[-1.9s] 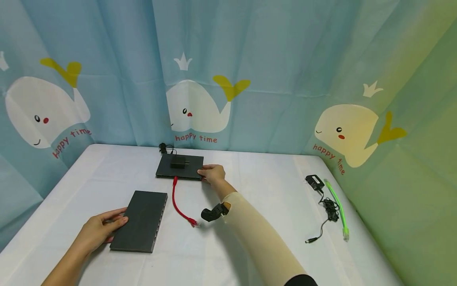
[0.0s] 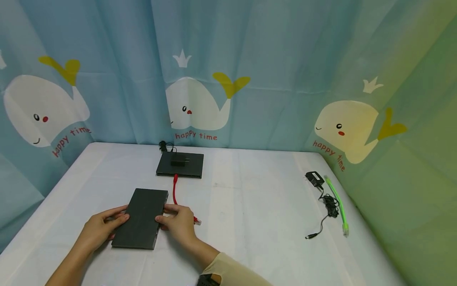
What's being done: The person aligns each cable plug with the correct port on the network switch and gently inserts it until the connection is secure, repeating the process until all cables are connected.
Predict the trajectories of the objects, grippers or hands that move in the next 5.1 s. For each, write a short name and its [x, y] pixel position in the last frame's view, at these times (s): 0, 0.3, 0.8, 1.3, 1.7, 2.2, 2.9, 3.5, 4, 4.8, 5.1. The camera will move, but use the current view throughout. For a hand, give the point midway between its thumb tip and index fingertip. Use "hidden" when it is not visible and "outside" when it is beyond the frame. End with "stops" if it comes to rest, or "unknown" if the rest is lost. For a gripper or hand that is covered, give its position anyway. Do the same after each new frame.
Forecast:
black network switch: [141, 218] [140, 218] [144, 218] [155, 214] [172, 209] [194, 200] [210, 195] [219, 193] [226, 192] stops
left hand: [137, 211] [136, 211] [139, 210] [150, 209] [167, 204] [188, 196] [205, 190] [215, 188] [222, 187] stops
right hand: [167, 213] [167, 213] [170, 212] [182, 206] [197, 200] [218, 193] [233, 189] [242, 188] [248, 187] stops

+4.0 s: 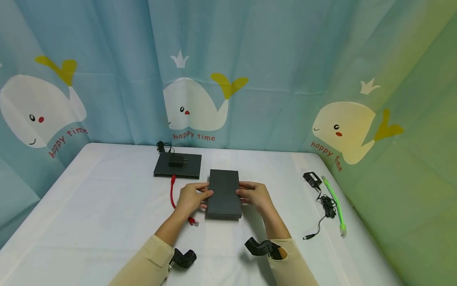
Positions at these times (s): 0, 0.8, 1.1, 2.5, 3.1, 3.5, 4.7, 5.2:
right hand: [246, 187] [249, 188] [249, 187] [252, 175] [237, 171] [237, 171] [247, 172] [248, 172]

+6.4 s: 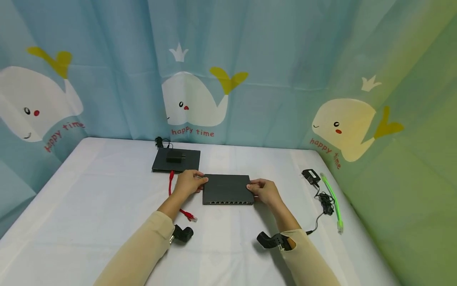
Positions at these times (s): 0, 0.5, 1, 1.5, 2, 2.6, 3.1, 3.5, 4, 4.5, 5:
black network switch: [228, 189] [228, 188] [229, 180] [230, 176] stops
right hand: [256, 185] [258, 184] [258, 177] [258, 173] [258, 174] [292, 195] [312, 229] [314, 234] [313, 233] [310, 229] [300, 219]

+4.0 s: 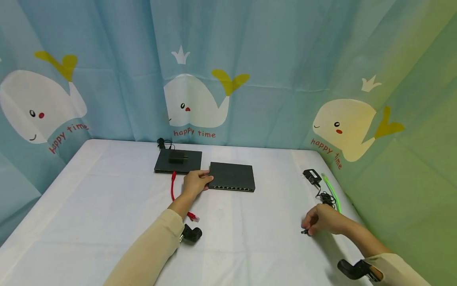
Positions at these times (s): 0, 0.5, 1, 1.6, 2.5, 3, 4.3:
black power adapter with cord: [326, 199] [327, 199] [326, 200] [321, 201] [310, 201] [302, 201] [294, 200]
right hand: [315, 233] [311, 229] [301, 219] [290, 212] [276, 206] [269, 203] [260, 196]

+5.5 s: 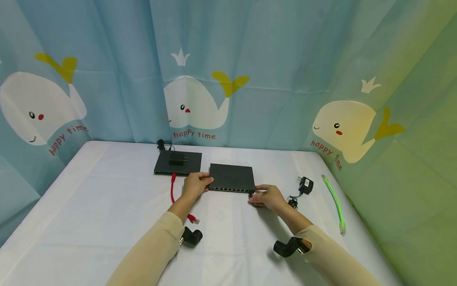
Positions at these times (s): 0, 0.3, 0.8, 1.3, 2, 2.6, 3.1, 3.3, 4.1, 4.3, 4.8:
right hand: [262, 193] [261, 193] [261, 193] [261, 192] [262, 192] [278, 180] [309, 168] [319, 171] [338, 178] [341, 181] [339, 189]

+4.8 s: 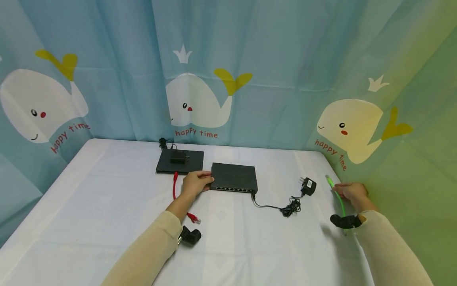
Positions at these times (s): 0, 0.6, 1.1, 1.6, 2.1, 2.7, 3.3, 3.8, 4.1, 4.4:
green ethernet cable: [342, 204] [342, 204] [340, 207] [337, 210] [333, 213] [328, 215] [316, 216] [307, 216] [304, 217] [299, 218]

